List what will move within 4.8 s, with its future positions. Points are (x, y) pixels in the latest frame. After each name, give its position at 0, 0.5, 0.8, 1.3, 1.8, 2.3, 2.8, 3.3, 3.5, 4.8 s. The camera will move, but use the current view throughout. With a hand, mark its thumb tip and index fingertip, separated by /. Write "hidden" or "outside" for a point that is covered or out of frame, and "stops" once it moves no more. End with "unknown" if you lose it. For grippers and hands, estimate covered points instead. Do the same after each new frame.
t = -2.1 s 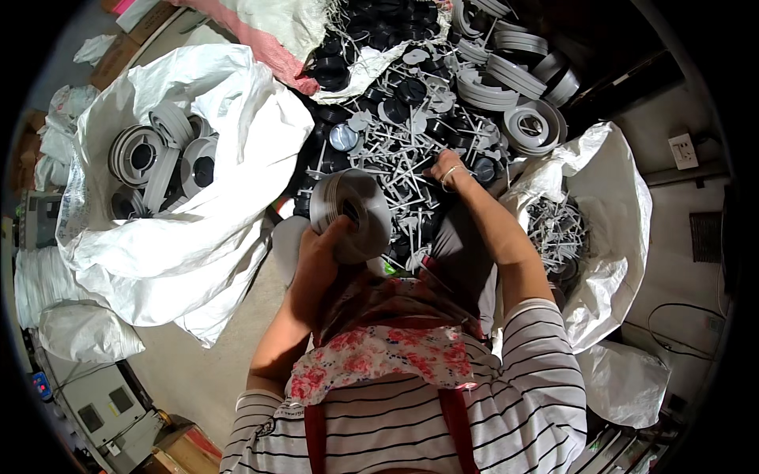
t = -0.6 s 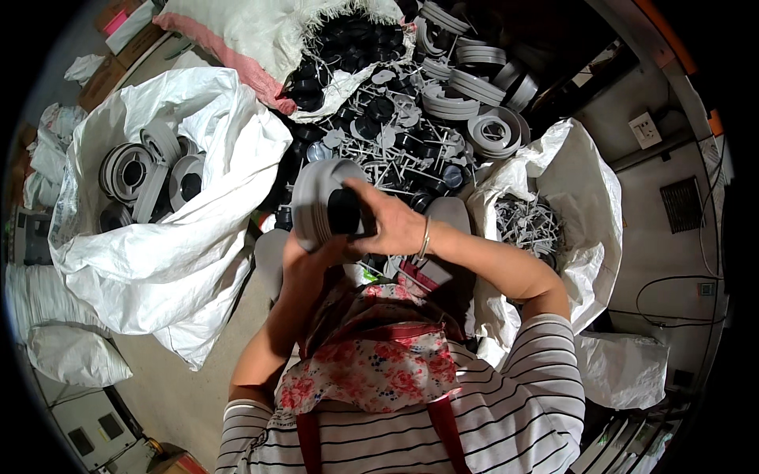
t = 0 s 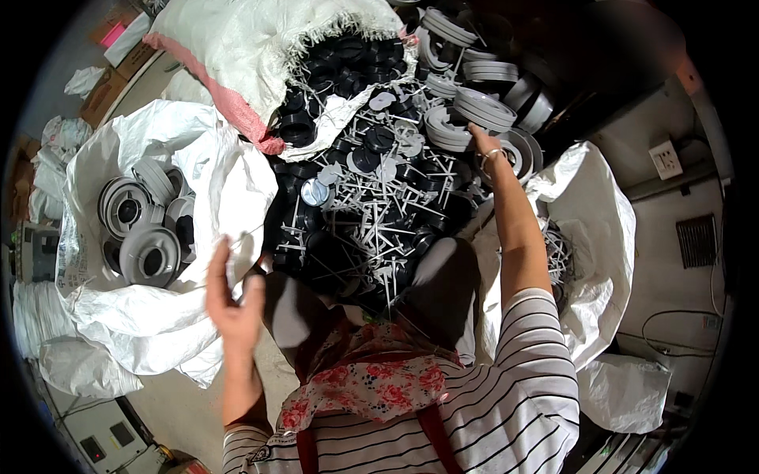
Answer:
gray plastic wheel: (149, 255) (177, 269) stops
gray plastic wheel: (484, 109) (366, 236) (300, 256) (323, 248) (324, 273) (317, 260) (179, 213) (150, 237) stops
gray plastic wheel: (448, 128) (420, 229) (357, 277) (357, 277) (357, 277) (357, 277) (369, 268) (329, 277) (317, 274) (317, 248)
black plastic cap: hidden hidden hidden (346, 229) (341, 268) (339, 266) (238, 252) (149, 238) stops
left hand: (250, 274)/(223, 243) (364, 275)/(377, 238) (325, 291)/(318, 273) (311, 261)/(322, 250) (304, 294)/(312, 279) (328, 313)/(313, 290) (216, 278)/(130, 267) (308, 283)/(324, 279) (300, 281)/(313, 275) (326, 295)/(323, 270)
right hand: (470, 125)/(481, 140) (385, 214)/(397, 225) (375, 143)/(353, 122) (345, 259)/(348, 222) (352, 299)/(326, 263) (331, 276)/(350, 297) (363, 264)/(376, 226) (337, 212)/(357, 209) (369, 163)/(360, 148) (345, 275)/(348, 259)

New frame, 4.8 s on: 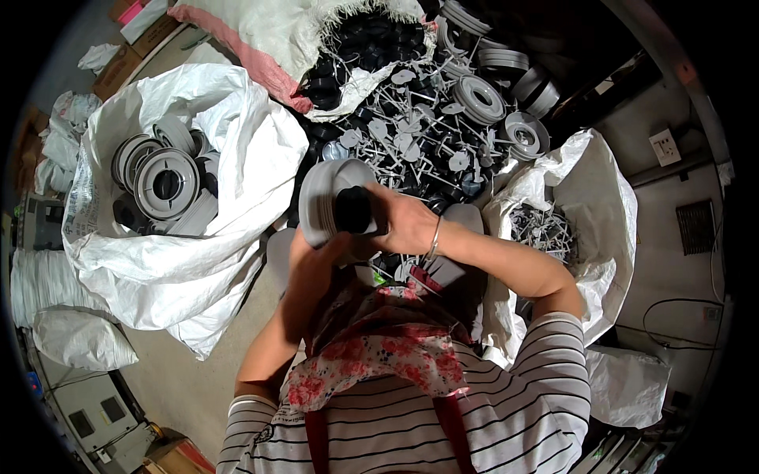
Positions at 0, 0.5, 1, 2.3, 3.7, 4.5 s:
gray plastic wheel: (336, 204) (151, 200) (170, 193) (170, 193) (170, 193) hidden
gray plastic wheel: (479, 100) (478, 98) (380, 201) (345, 246) (169, 165) hidden
black plastic cap: (352, 210) (152, 199) (176, 187) (176, 187) hidden hidden
black plastic cap: hidden hidden hidden (363, 244) (174, 161) hidden
left hand: (349, 236)/(346, 214) (241, 197)/(200, 169) (338, 213)/(347, 195) (332, 251)/(345, 250) (197, 178)/(208, 147) (276, 234)/(257, 179)
right hand: (365, 226)/(368, 212) (463, 110)/(478, 95) (394, 152)/(389, 165) (383, 249)/(347, 233) (288, 170)/(316, 157) (440, 124)/(450, 119)

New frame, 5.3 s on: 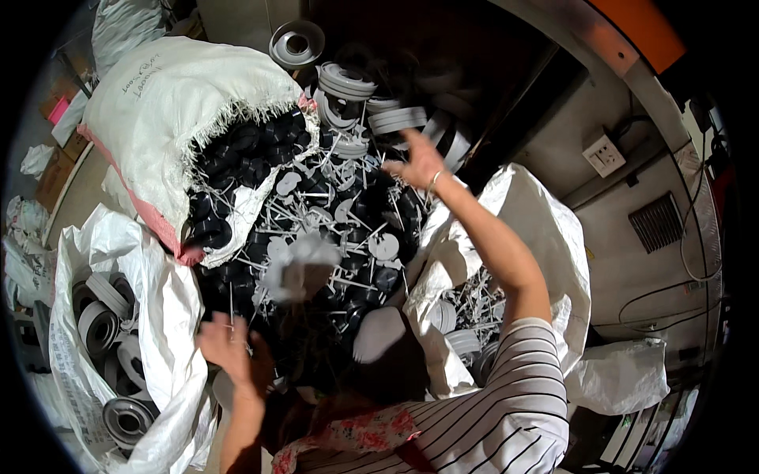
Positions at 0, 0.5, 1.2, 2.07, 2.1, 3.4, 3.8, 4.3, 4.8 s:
gray plastic wheel: (302, 267) (330, 309) (330, 309) hidden hidden hidden hidden hidden hidden
gray plastic wheel: hidden hidden hidden hidden hidden (350, 89) (327, 124) (276, 202) (251, 293)
left hand: (251, 335)/(234, 318) (316, 361)/(290, 344) (314, 357)/(300, 345) (308, 364)/(295, 354) (308, 366)/(295, 356) (303, 381)/(291, 372) (303, 372)/(292, 363) (300, 376)/(290, 367) (302, 388)/(292, 380)
right hand: (389, 169)/(406, 135) (434, 126)/(442, 123) (334, 161)/(347, 137) (331, 130)/(339, 127) (329, 125)/(346, 112) (320, 129)/(354, 96) (308, 186)/(326, 136) (389, 141)/(416, 136) (411, 143)/(429, 146)

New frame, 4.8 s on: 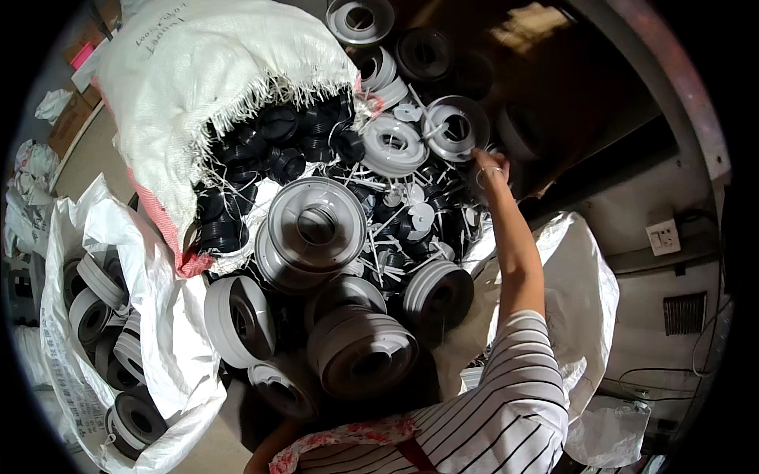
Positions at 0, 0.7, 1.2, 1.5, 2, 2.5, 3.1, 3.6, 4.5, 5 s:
gray plastic wheel: (240, 320) (240, 320) (240, 320) (240, 320) (262, 312) (238, 392) (253, 394) (238, 371) (123, 358) (123, 358)
gray plastic wheel: (315, 223) (315, 223) (315, 223) (315, 223) (315, 223) (315, 223) (315, 223) (315, 223) (297, 264) (251, 328)
black plastic cap: hidden hidden hidden hidden (318, 256) (277, 332) (272, 368) (263, 344) (124, 355) (124, 355)
left hand: (303, 397)/(294, 387) (310, 439)/(315, 431) (131, 339)/(116, 321) (81, 321)/(77, 320) (272, 342)/(256, 329) (221, 432)/(233, 400) (225, 434)/(238, 417) (238, 444)/(237, 429) (186, 395)/(171, 367) (195, 398)/(205, 371)
right hand: (469, 154)/(486, 161) (326, 161)/(341, 162) (257, 168)/(266, 145) (290, 209)/(276, 187) (311, 270)/(305, 247) (265, 379)/(266, 360) (275, 435)/(246, 425) (247, 427)/(249, 399) (289, 300)/(301, 284) (275, 207)/(272, 193)

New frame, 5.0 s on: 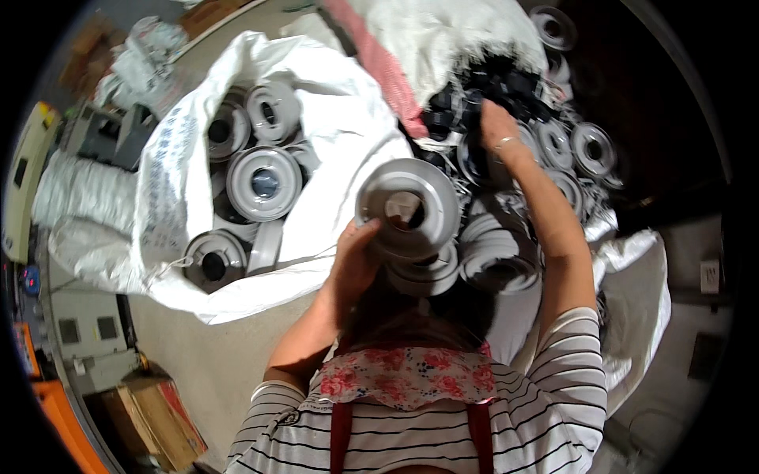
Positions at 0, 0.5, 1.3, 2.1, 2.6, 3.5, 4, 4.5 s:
gray plastic wheel: (407, 210) (417, 221) (417, 258) (375, 212) (226, 178) (284, 249) stops
gray plastic wheel: (423, 270) (423, 270) (423, 270) (423, 270) (420, 259) (408, 255) (419, 277) (398, 230)
black plastic cap: hidden (422, 220) (430, 256) (391, 210) (351, 225) (284, 253) stops
black plastic cap: hidden hidden hidden hidden hidden (423, 262) (425, 280) (416, 246)
left hand: (373, 222)/(387, 207) (391, 236)/(405, 221) (398, 279)/(404, 257) (377, 257)/(358, 226) (420, 305)/(406, 287) (386, 267)/(403, 272) (408, 276)/(415, 258) (408, 281)/(395, 244)
right hand: (480, 121)/(482, 111) (428, 209)/(431, 195) (439, 288)/(425, 246) (411, 225)/(414, 235) (465, 169)/(464, 152) (419, 287)/(429, 236) (438, 296)/(418, 276) (411, 254)/(422, 265)

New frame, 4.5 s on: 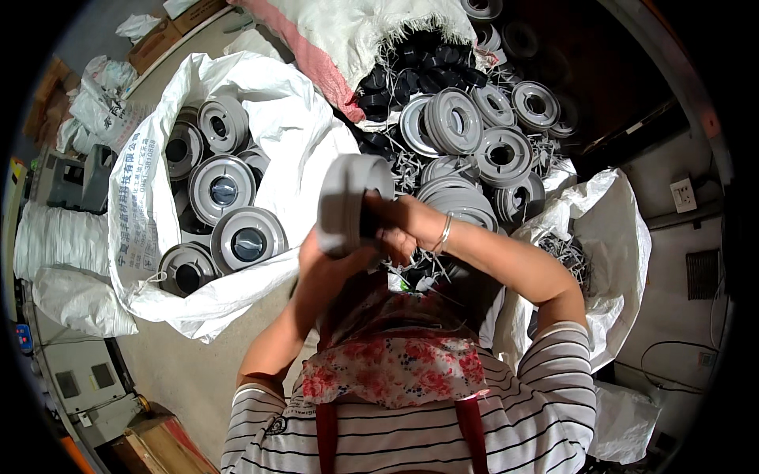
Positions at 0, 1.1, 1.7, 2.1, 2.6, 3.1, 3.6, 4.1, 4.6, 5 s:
gray plastic wheel: (353, 204) (217, 148) (217, 148) (217, 148) (217, 148) (217, 148) (217, 148) (217, 148) (217, 148) hidden
gray plastic wheel: (454, 121) (344, 185) (389, 218) (383, 211) (191, 207) stops
gray plastic wheel: (463, 211) (463, 211) (463, 211) (463, 211) (433, 231) (363, 187) (386, 201) (391, 231) (368, 210) (217, 144)
gray plastic wheel: hidden hidden hidden hidden hidden (450, 200) (450, 200) (450, 200) (450, 200) (439, 213)
black plastic cap: hidden (375, 141) (406, 226) (404, 222) hidden hidden hidden hidden hidden hidden
black plastic cap: hidden hidden hidden hidden hidden hidden (400, 194) (404, 232) (382, 215) (216, 144)
left hand: (366, 243)/(350, 212) (333, 192)/(343, 183) (379, 230)/(385, 223) (394, 256)/(386, 233) (381, 273)/(396, 213) (363, 215)/(364, 205) (371, 216)/(381, 202) (378, 238)/(385, 225) (374, 249)/(366, 223) (340, 210)/(286, 154)
right hand: (367, 220)/(381, 233) (386, 127)/(391, 123) (414, 256)/(398, 209) (399, 239)/(406, 220) (436, 216)/(437, 186) (407, 112)/(407, 78) (406, 220)/(402, 169) (423, 249)/(390, 213) (386, 235)/(398, 241) (446, 204)/(449, 178)

